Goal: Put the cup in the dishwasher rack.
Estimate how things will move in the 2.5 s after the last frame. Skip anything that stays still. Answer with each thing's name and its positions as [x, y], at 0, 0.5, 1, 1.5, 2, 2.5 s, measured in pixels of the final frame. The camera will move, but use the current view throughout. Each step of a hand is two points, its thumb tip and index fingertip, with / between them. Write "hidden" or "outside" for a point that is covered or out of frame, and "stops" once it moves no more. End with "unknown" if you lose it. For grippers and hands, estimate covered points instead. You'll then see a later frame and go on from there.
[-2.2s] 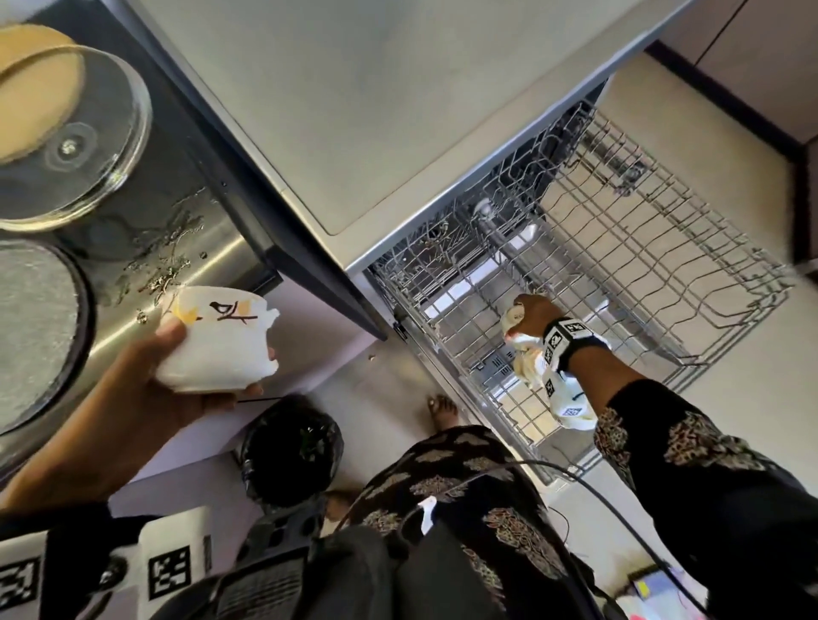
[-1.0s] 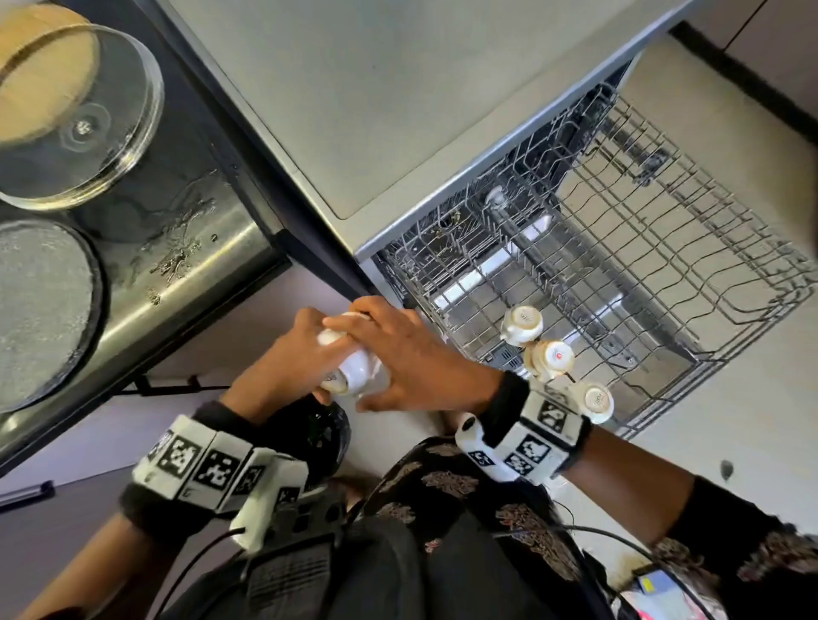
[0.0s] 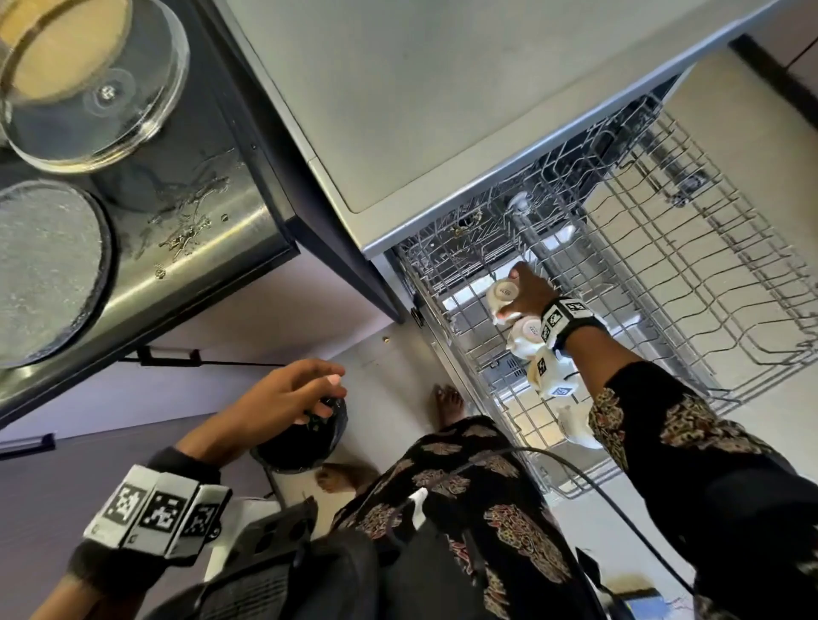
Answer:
left hand: [346, 377]/[352, 373] [328, 365]/[343, 362] [154, 364]/[167, 349] outside outside outside
right hand: [499, 319]/[512, 279] [503, 275]/[522, 279] [235, 384]/[234, 389] outside outside outside

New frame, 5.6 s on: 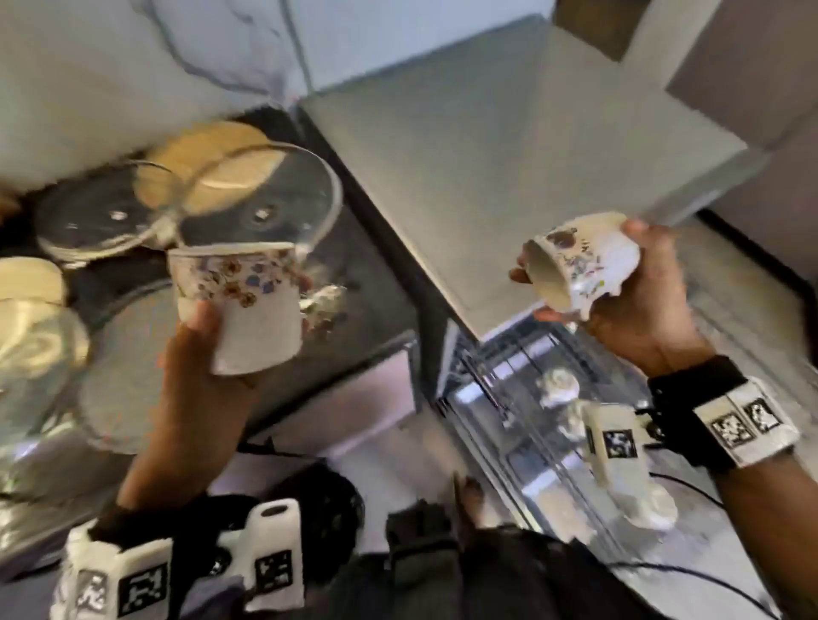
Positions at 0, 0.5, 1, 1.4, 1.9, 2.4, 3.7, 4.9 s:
small floral cup: [582, 262] [598, 364] [527, 346] stops
white cup with floral band: hidden hidden [317, 376] [379, 359] [436, 352] [455, 360] [566, 334] [517, 317]
right hand: [630, 210]/[542, 220] [619, 349]/[606, 356] [520, 331]/[532, 317] [516, 337]/[535, 320] [514, 336]/[542, 326] [538, 324]/[534, 320] [560, 333]/[568, 318] [529, 330]/[532, 323]

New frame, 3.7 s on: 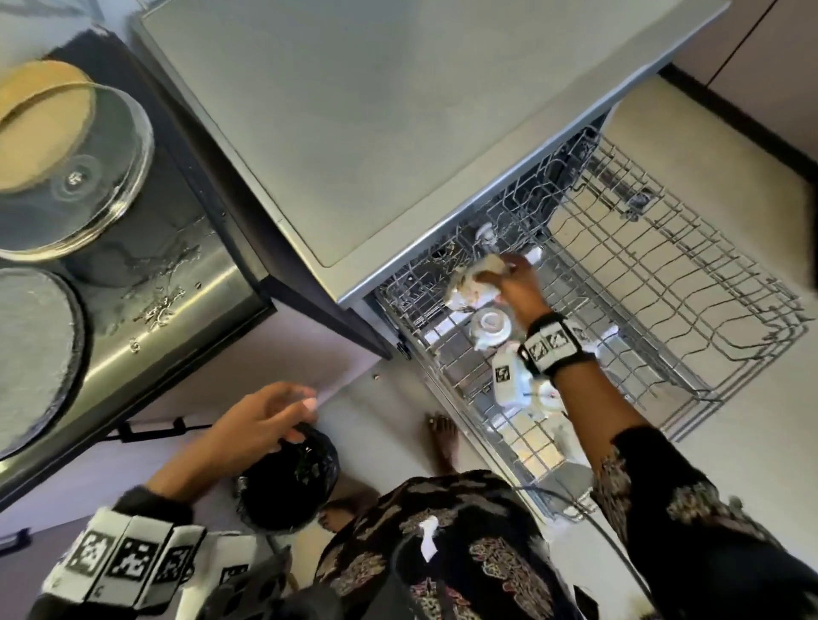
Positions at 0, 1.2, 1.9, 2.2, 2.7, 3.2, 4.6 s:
white cup with floral band: [483, 279] [448, 261] [448, 261] [448, 261] [448, 261] [446, 264] [407, 270]
left hand: [312, 399]/[321, 394] [275, 428]/[291, 421] [288, 418]/[302, 412] [287, 417]/[300, 408] [282, 420]/[295, 412] [275, 408]/[289, 402] [192, 426]/[206, 417]
right hand: [476, 279]/[491, 258] [462, 274]/[469, 265] [463, 292]/[464, 263] [460, 297]/[458, 268] [463, 317]/[451, 288] [459, 266]/[464, 253] [372, 365]/[361, 366]

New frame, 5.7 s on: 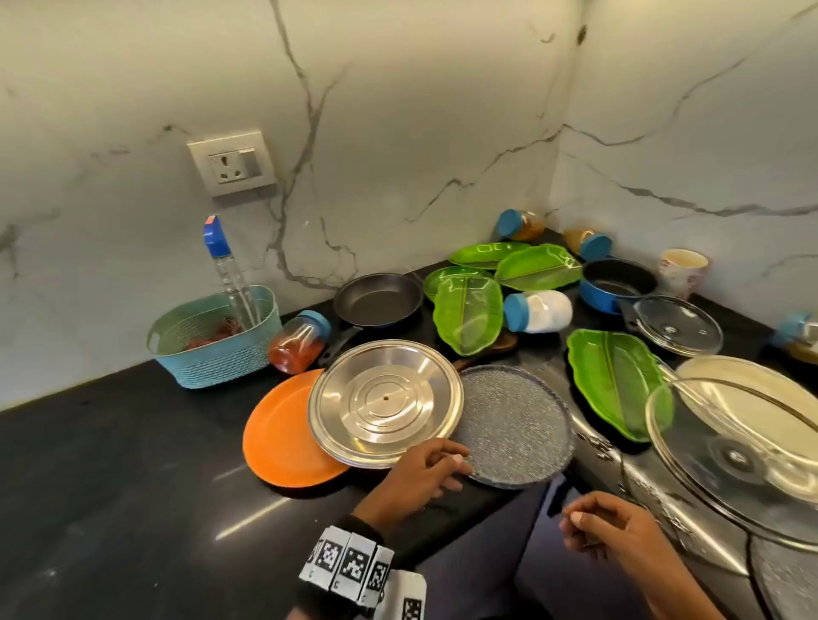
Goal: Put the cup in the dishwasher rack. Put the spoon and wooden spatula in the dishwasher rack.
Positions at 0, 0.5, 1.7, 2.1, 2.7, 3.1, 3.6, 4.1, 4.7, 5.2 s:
mug with red flowers: [680, 274] [680, 274] [684, 274] [744, 216] outside hidden hidden hidden hidden hidden
left hand: [462, 456]/[474, 454] [456, 410]/[466, 409] [573, 333]/[583, 332] [599, 325]/[612, 324] outside unknown
right hand: [573, 523]/[570, 526] [577, 435]/[577, 437] [691, 277]/[686, 274] [767, 229]/[755, 227] outside unknown

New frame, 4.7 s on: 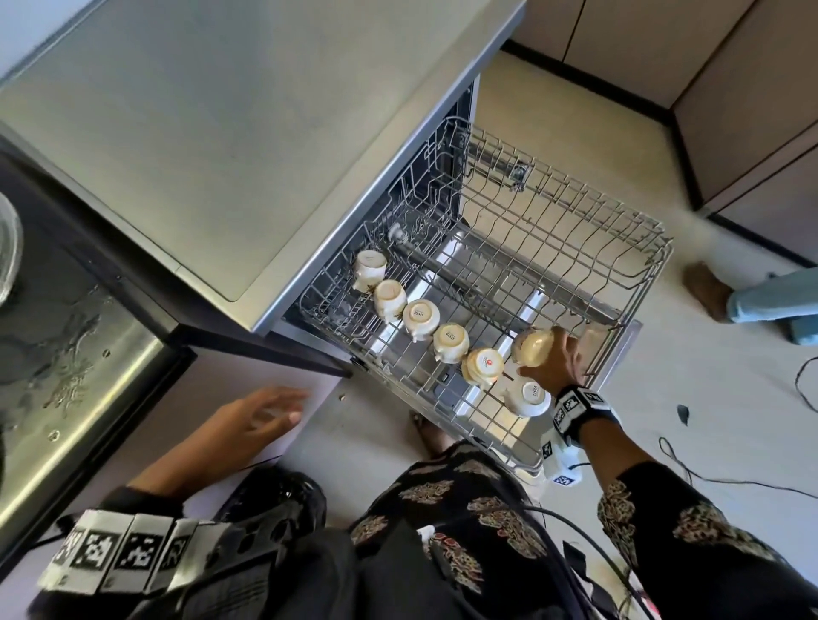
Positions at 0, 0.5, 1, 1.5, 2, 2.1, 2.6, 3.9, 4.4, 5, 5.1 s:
left hand: [299, 419]/[309, 397] [291, 411]/[299, 387] [133, 441]/[137, 416] outside outside outside outside outside outside outside outside
right hand: [517, 373]/[550, 333] [514, 334]/[532, 310] [228, 317]/[198, 318] [0, 531]/outside outside outside outside outside outside outside outside

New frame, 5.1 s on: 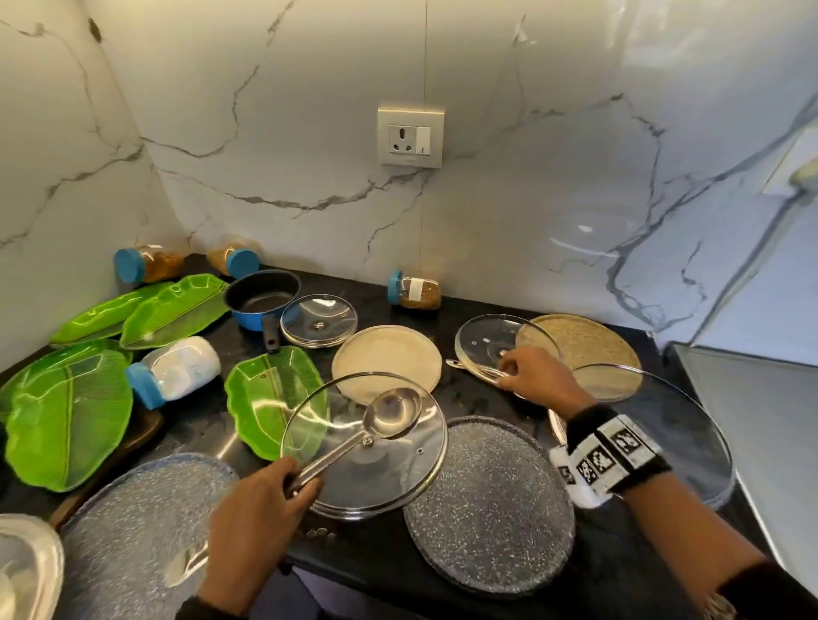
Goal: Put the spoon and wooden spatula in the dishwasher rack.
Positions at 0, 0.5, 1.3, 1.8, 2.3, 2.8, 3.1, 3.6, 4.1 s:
long steel ladle: [348, 445] [346, 439] [345, 444] [342, 449] [334, 453] [372, 450] outside outside outside
small glass lid: [506, 345] [497, 333] [487, 320] stops
steel serving spoon: [479, 372] [479, 372] [479, 372] [454, 374] [466, 399] outside hidden hidden outside
left hand: [323, 479]/[304, 492] [327, 478]/[315, 502] [326, 487]/[315, 503] [324, 498]/[307, 532] [318, 507]/[314, 535] [372, 535]/[353, 562] outside outside outside
right hand: [493, 377]/[495, 371] [499, 356]/[492, 358] [497, 378]/[489, 364] [482, 379]/[477, 375] [475, 370]/[475, 366] [551, 434]/[548, 445] outside outside outside

